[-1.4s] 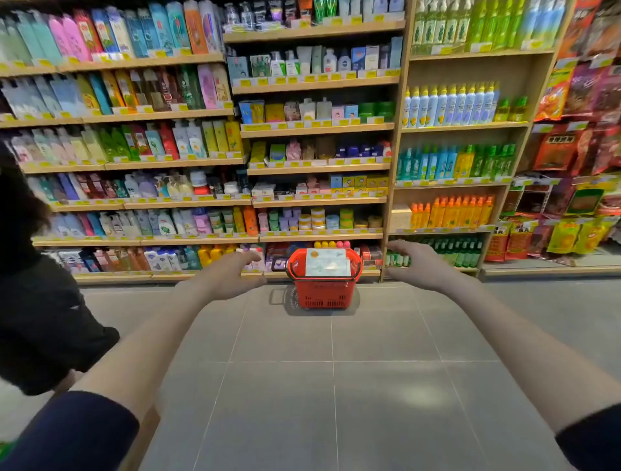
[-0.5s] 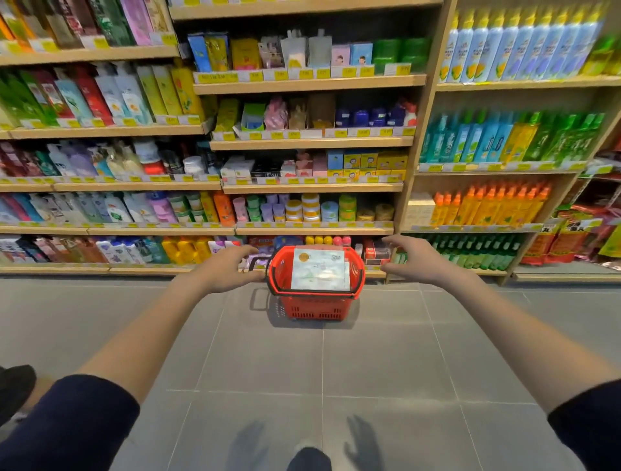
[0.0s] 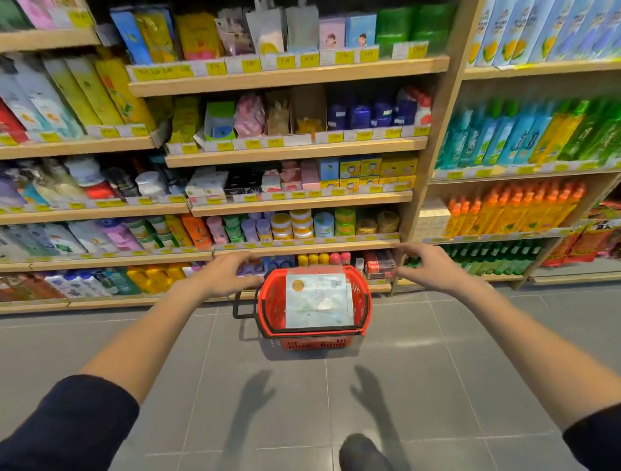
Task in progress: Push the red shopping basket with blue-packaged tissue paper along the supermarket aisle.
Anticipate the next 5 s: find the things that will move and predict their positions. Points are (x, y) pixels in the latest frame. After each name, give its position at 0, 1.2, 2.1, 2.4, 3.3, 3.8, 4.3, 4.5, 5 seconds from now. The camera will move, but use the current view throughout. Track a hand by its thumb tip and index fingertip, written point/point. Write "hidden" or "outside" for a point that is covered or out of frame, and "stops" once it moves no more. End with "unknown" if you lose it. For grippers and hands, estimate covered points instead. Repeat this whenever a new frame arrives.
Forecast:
red shopping basket: (313, 306) (313, 306) (314, 309) (305, 295) (217, 234) (80, 238) outside outside outside
blue tissue paper pack: (318, 300) (318, 300) (315, 297) (307, 282) (212, 209) (63, 209) outside outside outside
left hand: (263, 278)/(260, 258) (266, 297)/(262, 289) (268, 301)/(260, 289) (255, 288)/(248, 277) (110, 242)/(92, 244) outside outside outside outside
right hand: (392, 270)/(395, 245) (360, 286)/(364, 275) (356, 294)/(361, 281) (351, 276)/(356, 261) (267, 178)/(268, 162) (137, 166)/(139, 152) (44, 150)/(42, 142) (20, 152)/(14, 140) outside

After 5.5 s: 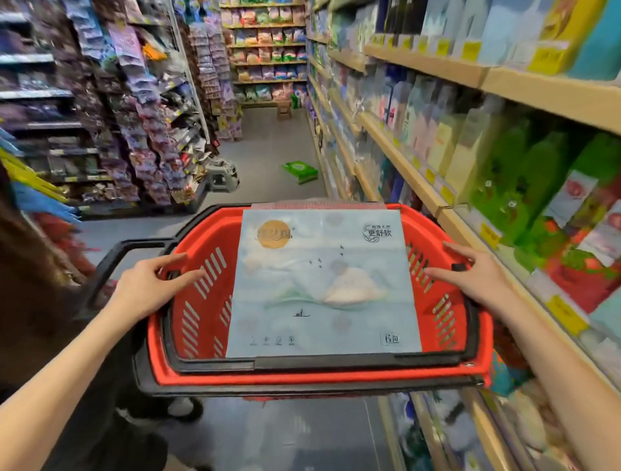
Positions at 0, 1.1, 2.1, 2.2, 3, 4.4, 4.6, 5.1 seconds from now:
red shopping basket: (318, 301) (262, 152) (241, 110) (242, 108) (254, 105) (296, 155) (300, 163) (307, 174)
blue tissue paper pack: (323, 282) (264, 141) (243, 102) (243, 101) (256, 100) (297, 152) (302, 161) (308, 172)
left hand: (206, 270)/(192, 256) (212, 131)/(201, 129) (209, 92)/(203, 92) (210, 91)/(205, 92) (233, 93)/(233, 92) (297, 145)/(300, 142) (302, 152)/(306, 152) (309, 163)/(313, 162)
right hand: (422, 273)/(437, 245) (310, 139)/(320, 128) (273, 100)/(280, 97) (272, 98)/(279, 96) (280, 100)/(285, 99) (303, 160)/(309, 160) (306, 169)/(312, 169) (311, 179)/(317, 179)

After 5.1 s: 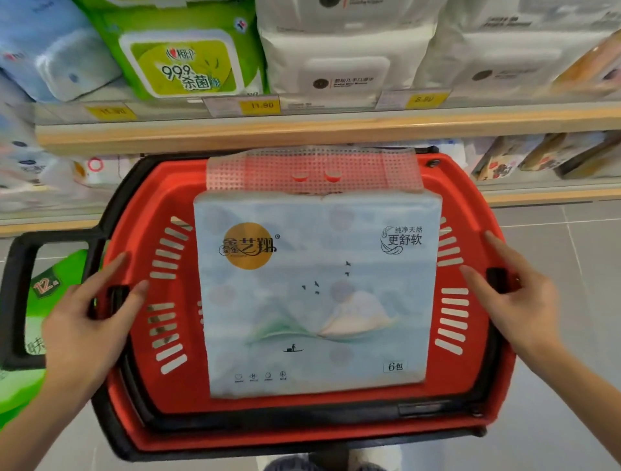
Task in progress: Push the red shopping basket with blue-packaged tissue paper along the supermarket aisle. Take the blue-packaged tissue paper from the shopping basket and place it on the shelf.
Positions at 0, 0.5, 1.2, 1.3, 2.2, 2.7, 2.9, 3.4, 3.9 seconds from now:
red shopping basket: (306, 303) (311, 293) (317, 298) stops
blue tissue paper pack: (316, 293) (321, 283) (336, 295) (336, 295) (320, 280) (314, 269) (308, 243) hidden hidden
left hand: (136, 287)/(113, 257) (149, 277)/(125, 242) (170, 319)/(138, 244) (201, 346)/(162, 263) (283, 353)/(228, 249) (274, 349)/(212, 232) (256, 350)/(174, 196) unknown
right hand: (463, 269)/(487, 231) (463, 257)/(489, 217) (481, 266)/(502, 217) (465, 283)/(490, 220) (381, 342)/(417, 254) (380, 335)/(417, 232) (393, 332)/(446, 192) unknown

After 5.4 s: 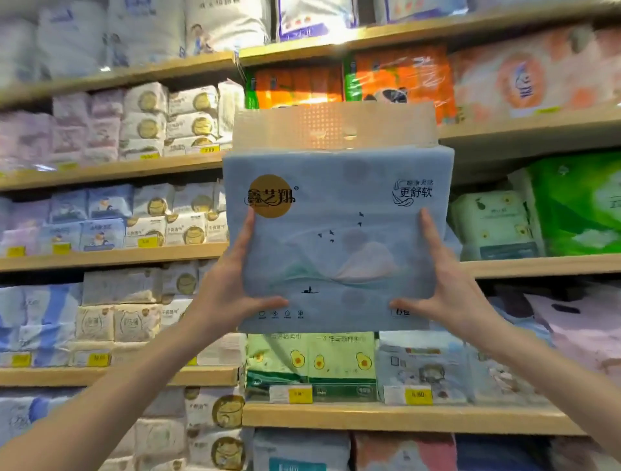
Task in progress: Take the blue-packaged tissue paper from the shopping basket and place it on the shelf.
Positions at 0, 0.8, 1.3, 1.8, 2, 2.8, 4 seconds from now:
blue tissue paper pack: (338, 238) (300, 189) (311, 219) (315, 224) stops
left hand: (293, 302)/(250, 202) (280, 227)/(244, 180) (288, 248)/(263, 198) (291, 249)/(272, 201) (293, 250)/(274, 206) stops
right hand: (386, 302)/(426, 205) (339, 226)/(355, 167) (342, 248)/(352, 191) (346, 246)/(356, 194) (347, 247)/(358, 197) (344, 248)/(356, 200) (351, 252)/(354, 207)

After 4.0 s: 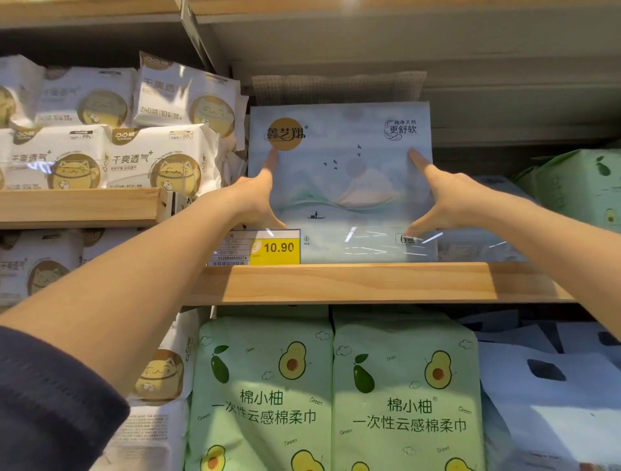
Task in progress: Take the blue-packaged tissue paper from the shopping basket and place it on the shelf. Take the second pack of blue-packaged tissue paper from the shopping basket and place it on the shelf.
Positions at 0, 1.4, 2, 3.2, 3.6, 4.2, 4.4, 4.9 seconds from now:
left hand: (291, 227)/(268, 143) (302, 193)/(284, 156) outside/(399, 401) unknown
right hand: (405, 232)/(414, 149) (446, 186)/(455, 146) outside unknown

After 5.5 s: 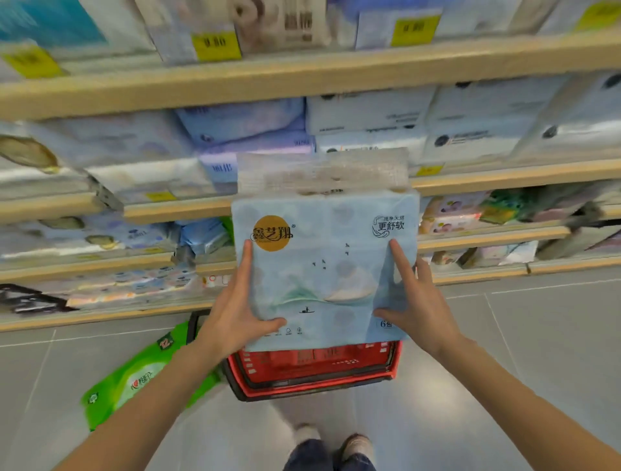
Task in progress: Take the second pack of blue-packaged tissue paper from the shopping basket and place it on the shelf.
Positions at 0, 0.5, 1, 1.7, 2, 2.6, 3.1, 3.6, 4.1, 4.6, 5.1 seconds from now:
blue tissue paper pack: (326, 270) (317, 180) hidden hidden hidden hidden hidden hidden hidden hidden hidden

